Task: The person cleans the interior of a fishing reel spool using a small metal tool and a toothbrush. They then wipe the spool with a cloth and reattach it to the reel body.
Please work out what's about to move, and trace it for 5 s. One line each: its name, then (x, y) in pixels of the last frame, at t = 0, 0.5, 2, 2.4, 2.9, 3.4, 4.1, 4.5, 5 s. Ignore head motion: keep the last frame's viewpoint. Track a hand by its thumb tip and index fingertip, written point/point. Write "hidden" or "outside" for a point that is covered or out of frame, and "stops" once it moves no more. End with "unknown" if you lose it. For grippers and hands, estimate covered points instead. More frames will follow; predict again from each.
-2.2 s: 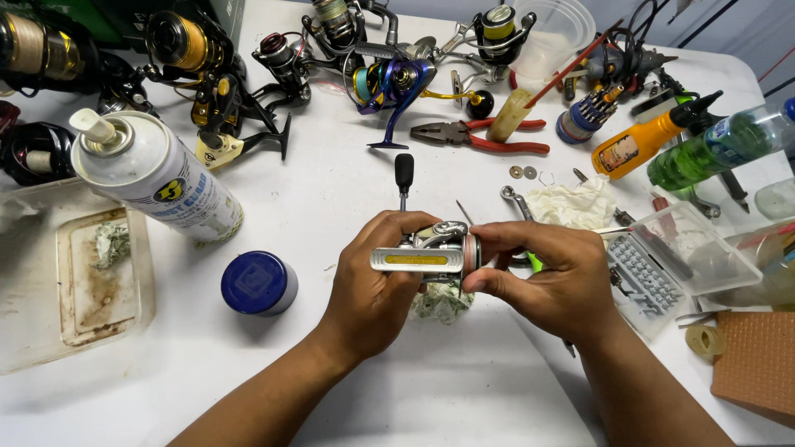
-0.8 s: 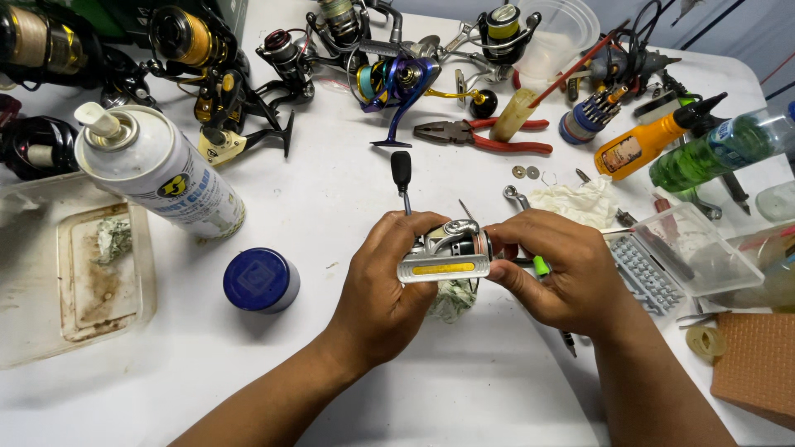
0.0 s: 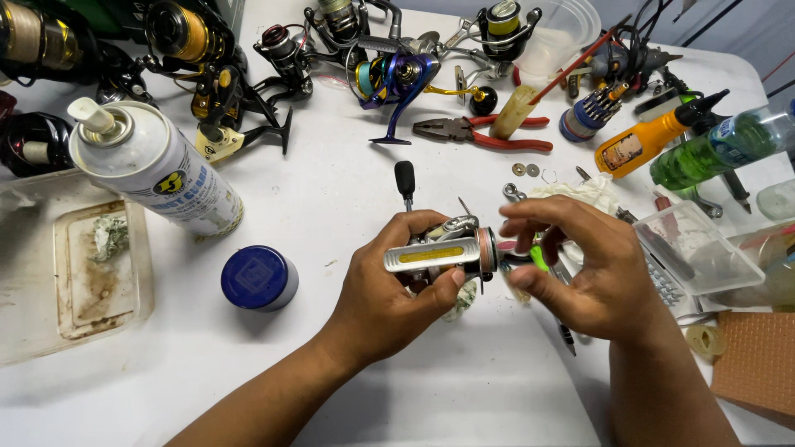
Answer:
silver fishing reel body: (441, 252) (447, 261) (443, 259) (447, 260) (399, 235) (394, 249) (424, 257) (422, 252) (421, 240)
metal reel spool: (483, 251) (487, 254) (488, 259) (494, 263) (439, 227) (422, 252) (463, 265) (526, 231) (517, 220)
left hand: (456, 276)/(446, 227) (456, 294)/(450, 233) (463, 294)/(450, 237) (468, 294)/(457, 241) (392, 222)/(417, 212) (382, 208)/(421, 220) (429, 232)/(442, 239) (422, 225)/(439, 230) (436, 225)/(422, 212)
right hand: (511, 273)/(509, 210) (496, 277)/(492, 240) (494, 283)/(492, 231) (495, 297)/(499, 239) (478, 277)/(478, 252) (458, 298)/(449, 293) (467, 290)/(479, 245) (537, 236)/(537, 204) (548, 192)/(501, 212)

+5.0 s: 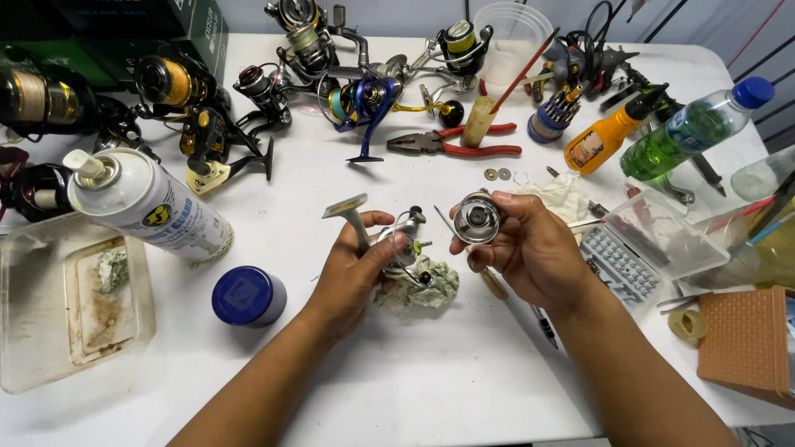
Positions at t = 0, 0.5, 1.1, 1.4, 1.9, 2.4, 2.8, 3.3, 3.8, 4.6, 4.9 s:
silver fishing reel body: (393, 246) (394, 256) (397, 288) (413, 286) (408, 284) (377, 269) (381, 272) (404, 292) (383, 274) (373, 270) (373, 275)
metal reel spool: (476, 220) (467, 221) (454, 226) (432, 240) (427, 240) (438, 242) (442, 242) (430, 238) stops
small ratchet gear: hidden hidden hidden hidden hidden (392, 284) (398, 289) (423, 316) (407, 285) (408, 266) (413, 278)
left hand: (403, 230)/(394, 220) (413, 253)/(396, 227) (407, 254)/(424, 238) (421, 255)/(420, 242) (413, 255)/(412, 245) (383, 223)/(391, 236) (391, 224)/(398, 240) (430, 266)/(432, 262) (386, 223)/(391, 256) (371, 227)/(385, 224) (375, 232)/(383, 224)
right hand: (501, 192)/(462, 214) (487, 195)/(452, 214) (473, 206)/(445, 201) (447, 223)/(427, 213) (442, 221)/(426, 214) (430, 251)/(426, 223) (437, 250)/(428, 225) (432, 260)/(423, 249) (430, 285)/(422, 275) (424, 279)/(414, 269) (422, 285)/(414, 264)

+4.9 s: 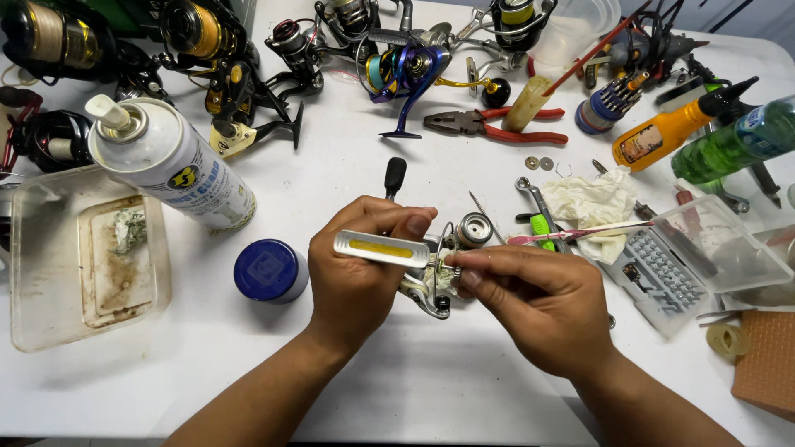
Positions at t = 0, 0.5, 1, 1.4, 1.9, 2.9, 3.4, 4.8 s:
silver fishing reel body: (415, 264) (413, 271) (420, 271) (418, 267) (419, 271) (417, 276) (414, 281) (410, 275)
left hand: (422, 217)/(429, 209) (421, 226)/(429, 217) (428, 228)/(439, 223) (428, 223)/(441, 224) (427, 226)/(441, 224) (421, 238)/(426, 223) (422, 245)/(426, 223) (409, 233)/(413, 219)
right hand: (463, 279)/(457, 256) (467, 284)/(462, 268) (475, 287)/(463, 279) (466, 289)/(460, 274) (463, 291)/(461, 276) (466, 271)/(456, 258) (457, 282)/(456, 245) (470, 273)/(454, 256)

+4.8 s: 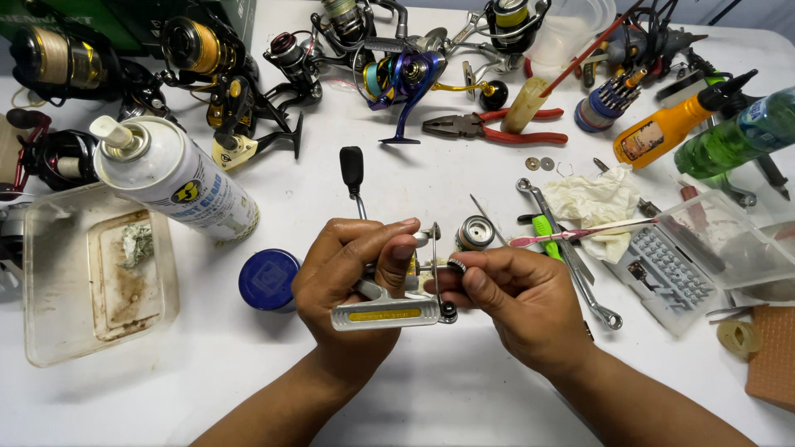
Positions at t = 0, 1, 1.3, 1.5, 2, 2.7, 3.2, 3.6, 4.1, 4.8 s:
silver fishing reel body: (407, 281) (419, 276) (425, 250) (435, 221) (430, 223) (408, 205) stops
metal reel spool: (476, 232) (476, 232) (476, 232) (476, 232) (476, 232) (476, 232) (476, 232) (476, 232) (477, 236) (485, 259)
crumpled stained cloth: hidden hidden (459, 280) (459, 280) (459, 280) (459, 280) (484, 282) (478, 289) (509, 305) (509, 305)
brownish metal washer: (532, 163) (532, 163) (532, 163) (532, 163) (532, 163) (532, 163) (532, 163) (529, 180) (524, 209) (507, 250)
small ratchet gear: (456, 267) (448, 269) (447, 249) (453, 199) (449, 225) (425, 194) stops
left hand: (404, 240)/(408, 226) (424, 239)/(433, 232) (394, 210)/(428, 210) (401, 206)/(422, 200) (408, 207)/(419, 189) (397, 232)/(388, 247) (451, 284)/(445, 280) (468, 298)/(442, 309) (489, 272)/(468, 211) (491, 272)/(486, 232)
right hand: (469, 276)/(454, 260) (448, 291)/(450, 269) (475, 254)/(481, 224) (502, 218)/(503, 182) (462, 224)/(459, 200) (482, 206)/(482, 193) (545, 163)/(541, 151) (541, 162)/(545, 160) (530, 216)/(526, 201) (516, 257)/(519, 239)

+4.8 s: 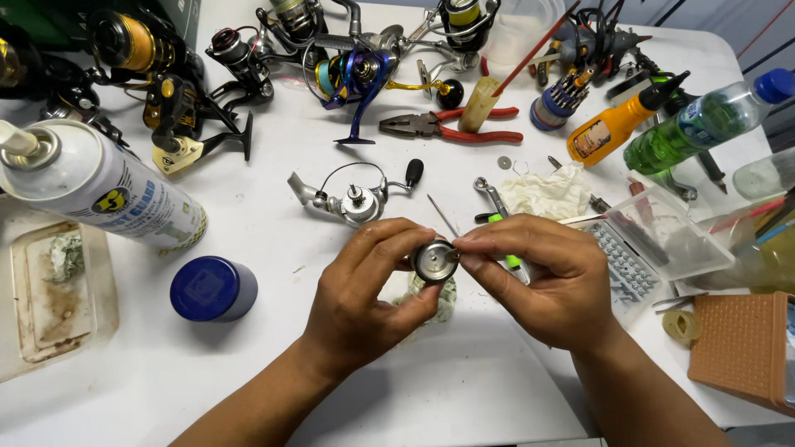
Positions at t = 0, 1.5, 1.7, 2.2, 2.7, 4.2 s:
metal reel spool: (435, 261) (433, 281) (429, 276) (429, 275) (433, 281) (446, 285)
brownish metal washer: (455, 252) (482, 263) (485, 241) (476, 242) (455, 271) (453, 287)
left hand: (439, 275)/(430, 235) (438, 290)/(439, 263) (438, 292)/(436, 257) (438, 288)/(427, 247) (440, 292)/(439, 259) (446, 295)/(441, 258)
right hand: (463, 259)/(464, 241) (496, 272)/(507, 265) (500, 243)/(511, 226) (491, 251)/(496, 233) (464, 282)/(489, 278) (454, 298)/(480, 276)

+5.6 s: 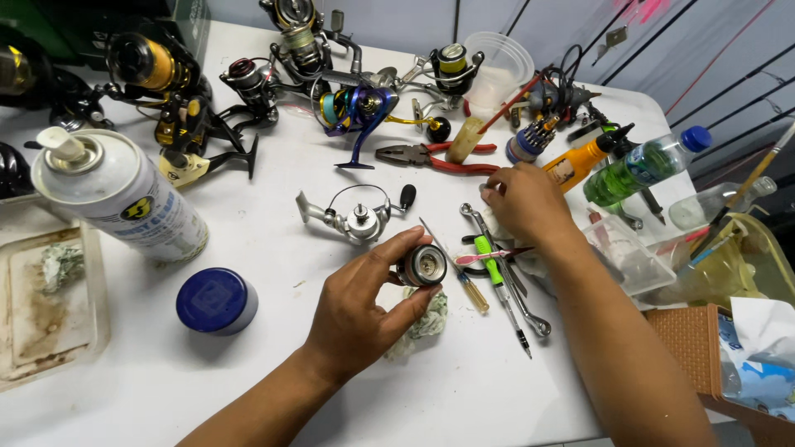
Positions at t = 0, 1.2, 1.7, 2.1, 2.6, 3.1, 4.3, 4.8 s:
metal reel spool: (424, 264) (434, 269) (437, 270) (407, 258) (415, 273) (414, 263) hidden hidden
crumpled stained cloth: (424, 319) (424, 319) (424, 319) (424, 319) (444, 294) (460, 283) (444, 291) (437, 284)
brownish metal washer: (429, 264) (436, 269) (438, 271) (406, 255) hidden hidden hidden hidden
gray washer: hidden (469, 245) (462, 262) hidden hidden hidden hidden hidden
left hand: (434, 288)/(418, 233) (440, 294)/(424, 238) (439, 293)/(426, 240) (408, 279)/(415, 235) (412, 294)/(421, 256) (436, 290)/(438, 287) (429, 284)/(434, 261) (422, 275)/(427, 265)
right hand: (482, 191)/(490, 187) (480, 254)/(474, 231) (469, 263)/(464, 235) (457, 290)/(454, 288) (464, 289)/(462, 282) (482, 269)/(474, 266) (457, 276)/(447, 262) (446, 298)/(448, 267)

